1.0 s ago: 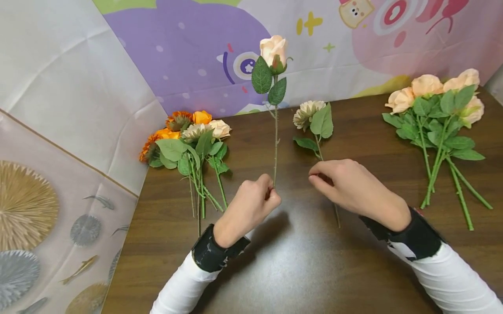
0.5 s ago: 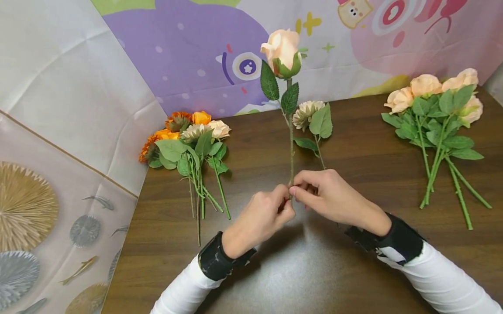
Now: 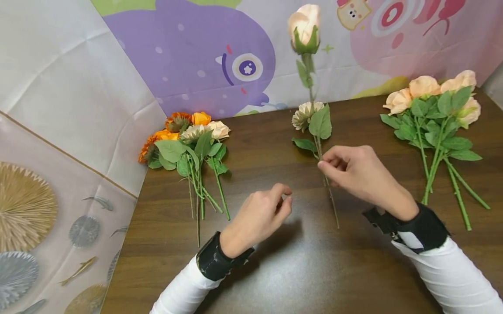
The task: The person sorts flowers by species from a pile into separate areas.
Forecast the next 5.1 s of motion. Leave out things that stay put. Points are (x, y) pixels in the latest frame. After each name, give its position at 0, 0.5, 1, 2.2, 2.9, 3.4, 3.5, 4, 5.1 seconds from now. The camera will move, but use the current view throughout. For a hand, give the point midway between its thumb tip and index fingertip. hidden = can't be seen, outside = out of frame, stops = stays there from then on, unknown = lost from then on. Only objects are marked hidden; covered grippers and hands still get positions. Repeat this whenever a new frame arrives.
peach rosebud with thin stem: (311, 92) (414, 59) (433, 109) (430, 119) stops
left hand: (285, 195) (288, 196) (289, 200) (289, 202) (268, 184) (205, 177) (202, 179) stops
right hand: (315, 167) (398, 142) (425, 163) (416, 163) (394, 161) (383, 160) (382, 160) (379, 162) (375, 162)

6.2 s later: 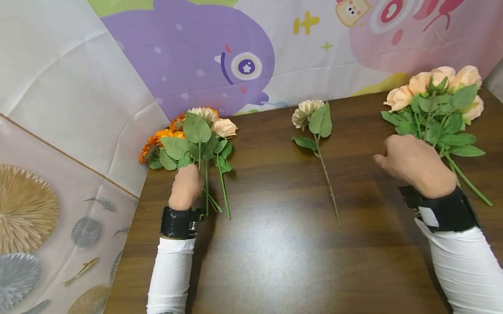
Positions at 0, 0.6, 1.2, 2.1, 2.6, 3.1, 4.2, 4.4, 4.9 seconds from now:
cream sunflower: (200, 147) (203, 134) (262, 139) (281, 152) (301, 148) (300, 152) (302, 158) stops
left hand: (200, 176) (205, 164) (266, 177) (282, 183) (284, 185) (285, 187) (218, 174) (210, 178) (209, 179)
right hand: (373, 161) (354, 157) (293, 189) (293, 193) (306, 184) (311, 188) stops

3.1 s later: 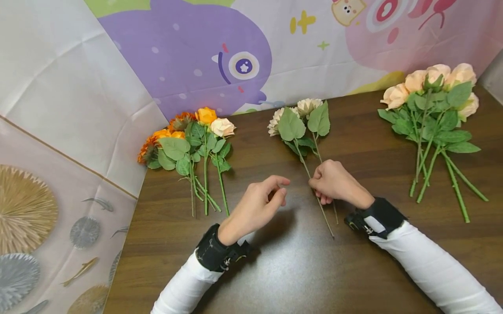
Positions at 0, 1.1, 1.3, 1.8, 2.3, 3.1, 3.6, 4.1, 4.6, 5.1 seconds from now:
large orange rose: (206, 150) (206, 150) (206, 150) (206, 147) (212, 141) (273, 110) (295, 121) (355, 83) (374, 121) (386, 134)
left hand: (283, 185) (216, 174) (208, 178) (207, 179) (210, 176) (268, 180) (288, 194) (276, 184) stops
right hand: (309, 186) (311, 190) (311, 187) (309, 187) (309, 187) (285, 177) (288, 181) (346, 142) (373, 157) (386, 164)

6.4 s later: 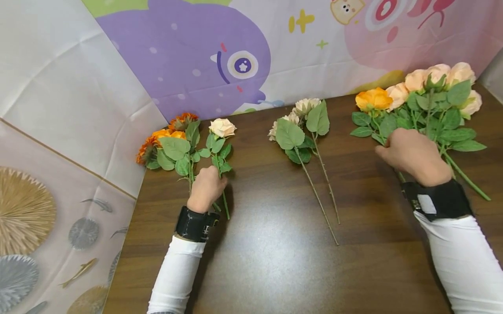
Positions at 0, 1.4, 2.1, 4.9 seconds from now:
open peach rose: (219, 160) (278, 127) (294, 123) hidden
left hand: (220, 181) (276, 187) (281, 186) (208, 172)
right hand: (374, 155) (281, 192) (284, 197) unknown

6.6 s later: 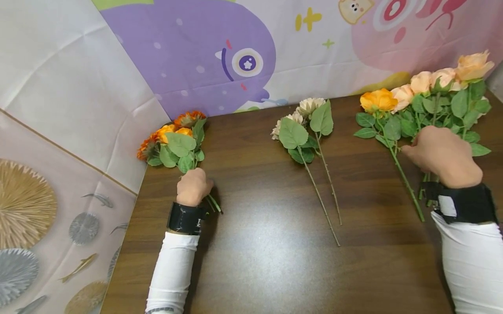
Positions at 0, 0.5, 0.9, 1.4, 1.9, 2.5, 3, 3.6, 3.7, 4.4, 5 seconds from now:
dark orange sunflower: (195, 150) (196, 148) (197, 148) (198, 148) (204, 134) (228, 117) (255, 124) (264, 148) (265, 150) (269, 156) (269, 156)
left hand: (205, 183) (206, 181) (202, 180) (196, 178) (200, 173) (230, 162) (261, 174) (259, 188) (258, 189) (244, 179) (194, 177)
right hand: (400, 155) (392, 157) (391, 157) (391, 157) (387, 158) (345, 157) (295, 193) (297, 197) (297, 197) (299, 199) (301, 200)

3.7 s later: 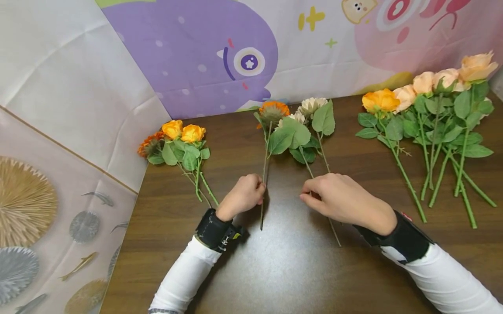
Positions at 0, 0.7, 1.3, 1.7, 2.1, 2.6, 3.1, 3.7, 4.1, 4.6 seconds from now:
orange rose with short stem: (196, 160) (196, 160) (196, 160) (193, 156) (198, 143) (253, 131) (285, 148) (373, 112) (396, 130) (394, 133)
left hand: (259, 189) (245, 179) (195, 176) (195, 173) (198, 167) (254, 165) (284, 185) (275, 176) (262, 169) (211, 153)
right hand: (298, 197) (300, 199) (302, 200) (303, 200) (303, 199) (289, 191) (286, 200) (374, 155) (395, 163) (391, 166)

